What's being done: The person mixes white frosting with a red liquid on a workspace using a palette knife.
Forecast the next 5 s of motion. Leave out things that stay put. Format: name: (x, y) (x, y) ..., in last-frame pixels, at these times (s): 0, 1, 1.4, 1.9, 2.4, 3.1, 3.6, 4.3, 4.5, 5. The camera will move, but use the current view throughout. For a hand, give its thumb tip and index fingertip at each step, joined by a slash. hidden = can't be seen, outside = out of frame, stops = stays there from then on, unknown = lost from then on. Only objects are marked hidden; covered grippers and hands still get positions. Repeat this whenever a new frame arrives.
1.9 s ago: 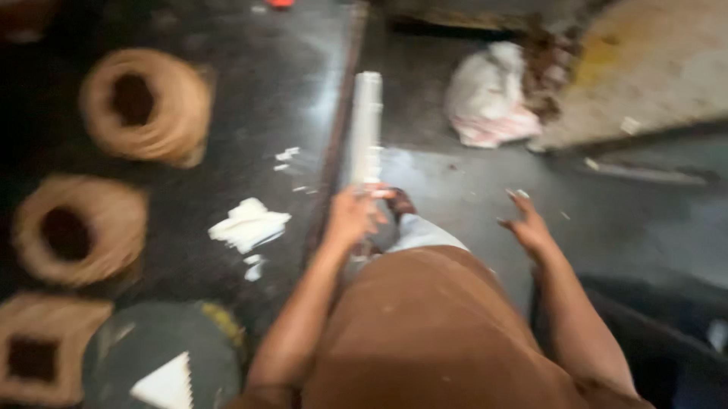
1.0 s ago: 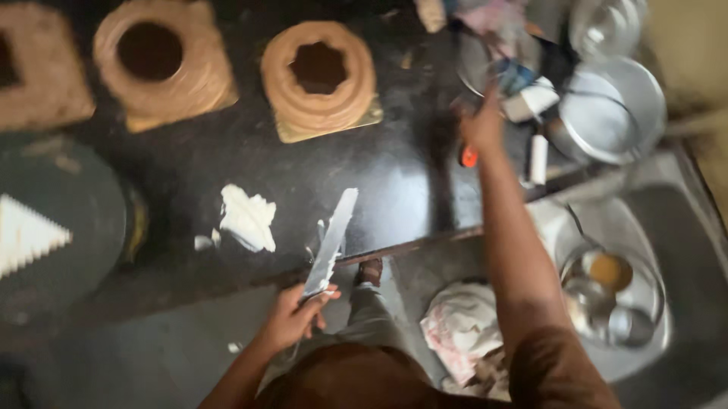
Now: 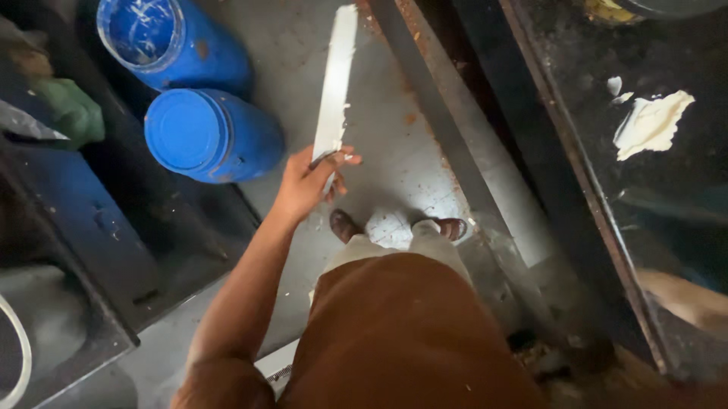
long metal palette knife: (333, 102) (145, 163) (119, 45) outside outside outside hidden hidden hidden hidden
open blue plastic barrel: (171, 40) (171, 40) (171, 40) (171, 40) (171, 40) (171, 46) (193, 28) (201, 26) stops
left hand: (340, 159)/(350, 153) (165, 181)/(178, 174) (136, 65)/(154, 66) outside outside (123, 43)/(121, 66) (162, 15)/(149, 19) (172, 10)/(160, 13) (166, 9)/(156, 13) (172, 16)/(163, 21)

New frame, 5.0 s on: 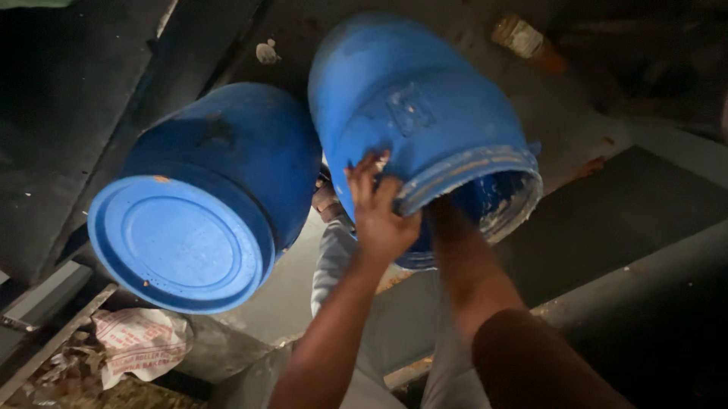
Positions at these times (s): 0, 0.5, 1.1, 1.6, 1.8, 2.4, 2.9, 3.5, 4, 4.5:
long metal palette knife: hidden hidden (390, 178) (449, 191) (519, 222) outside outside outside outside outside
open blue plastic barrel: (421, 136) (414, 132) (411, 129) (405, 95) (406, 79) (402, 128) stops
lump of white frosting: hidden hidden hidden (412, 144) (463, 138) outside outside outside outside outside
left hand: (410, 201)/(399, 183) (378, 189)/(370, 174) (371, 174)/(363, 156) (351, 85)/(319, 43) (358, 66)/(301, 7) unknown
right hand: (412, 173)/(415, 162) (359, 168)/(359, 164) (406, 195)/(402, 194) (485, 238)/(471, 204) (577, 304)/(562, 246) outside outside outside outside outside

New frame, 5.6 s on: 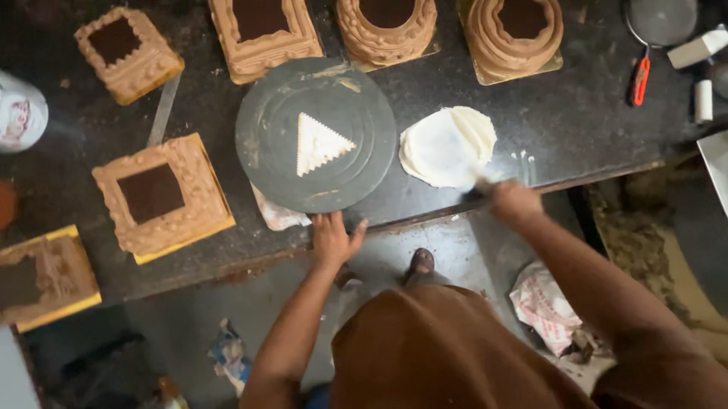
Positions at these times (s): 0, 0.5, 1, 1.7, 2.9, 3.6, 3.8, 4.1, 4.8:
long metal palette knife: (466, 168) (465, 177) (465, 158) hidden outside outside outside outside outside
lump of white frosting: (447, 145) (454, 154) (441, 158) (436, 169) stops
left hand: (365, 224)/(335, 198) (363, 227)/(337, 201) (359, 227)/(338, 207) (366, 291)/(342, 276) outside outside outside outside outside
right hand: (467, 182)/(467, 177) (501, 212)/(503, 200) (484, 186)/(482, 182) (499, 177)/(499, 176) outside outside outside outside outside

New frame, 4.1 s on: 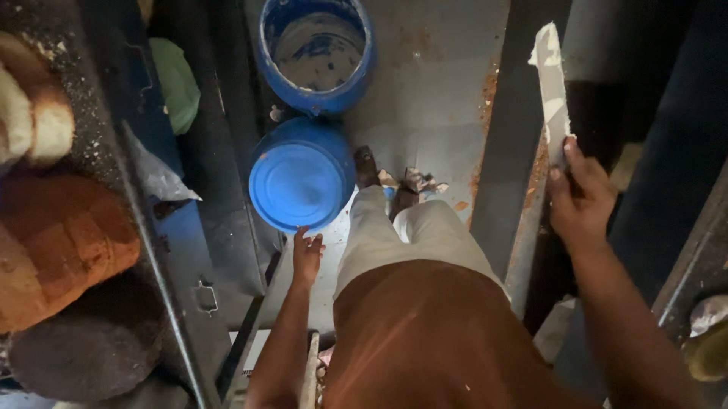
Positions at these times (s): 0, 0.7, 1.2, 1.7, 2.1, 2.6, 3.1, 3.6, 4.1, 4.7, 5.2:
long metal palette knife: (554, 105) (643, 172) (658, 165) outside outside outside outside outside (635, 393) outside outside
lump of white frosting: outside outside outside outside outside outside outside outside (644, 390) outside outside
left hand: (320, 235)/(309, 224) (360, 144)/(351, 123) (353, 198)/(344, 180) (406, 142)/(400, 116) (530, 237)/(540, 215) (704, 403)/outside outside outside outside outside outside
right hand: (554, 170)/(567, 142) (612, 240)/(636, 212) (624, 235)/(654, 209) (683, 309)/(679, 265) outside outside outside outside (612, 399)/(628, 400) outside outside

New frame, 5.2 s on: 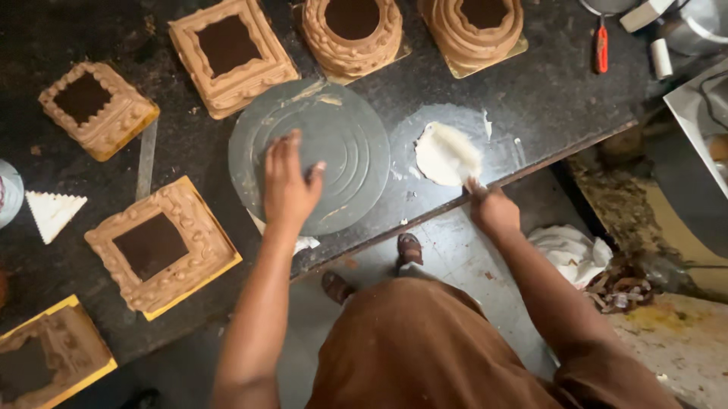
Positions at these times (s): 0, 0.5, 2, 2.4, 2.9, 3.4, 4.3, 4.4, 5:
long metal palette knife: (458, 165) (437, 167) (477, 163) (435, 180) (502, 145) (414, 150) (528, 140) (501, 138) (441, 201)
lump of white frosting: (446, 153) (446, 142) (442, 142) (424, 135) (447, 125) (398, 135) (476, 124) (477, 128) (422, 190)
right hand: (471, 196)/(468, 183) (464, 191)/(466, 194) (488, 209)/(492, 188) (460, 196)/(447, 183) (535, 165)/(520, 145) (435, 181)/(436, 154) (528, 184)/(543, 155) (501, 182)/(513, 158) (467, 217)/(455, 197)

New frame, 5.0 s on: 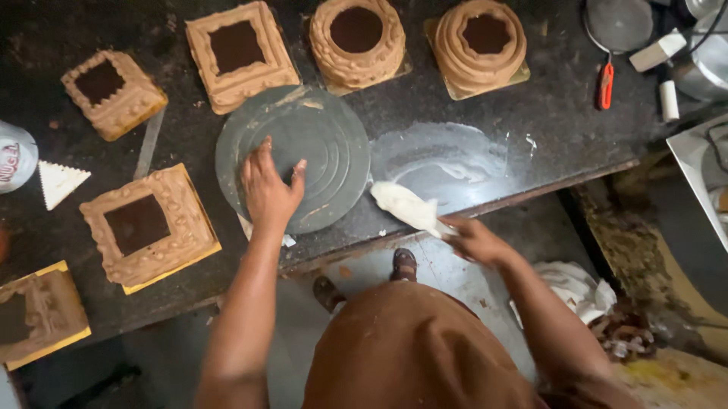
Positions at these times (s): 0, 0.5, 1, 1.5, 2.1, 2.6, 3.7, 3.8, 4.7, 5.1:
long metal palette knife: (421, 218) (476, 172) (493, 164) (452, 180) (431, 179) (515, 164) (554, 151) (568, 156) (407, 199) (480, 150)
lump of white frosting: (403, 204) (458, 158) (468, 158) (446, 158) (448, 157) (459, 163) (452, 157) (452, 157) (404, 156) (460, 131)
right hand: (444, 237)/(436, 216) (492, 203)/(486, 183) (492, 198)/(497, 192) (473, 212)/(474, 204) (465, 212)/(469, 207) (494, 202)/(498, 201) (561, 204)/(564, 169) (567, 205)/(575, 174) (423, 222)/(424, 197) (494, 197)/(489, 170)

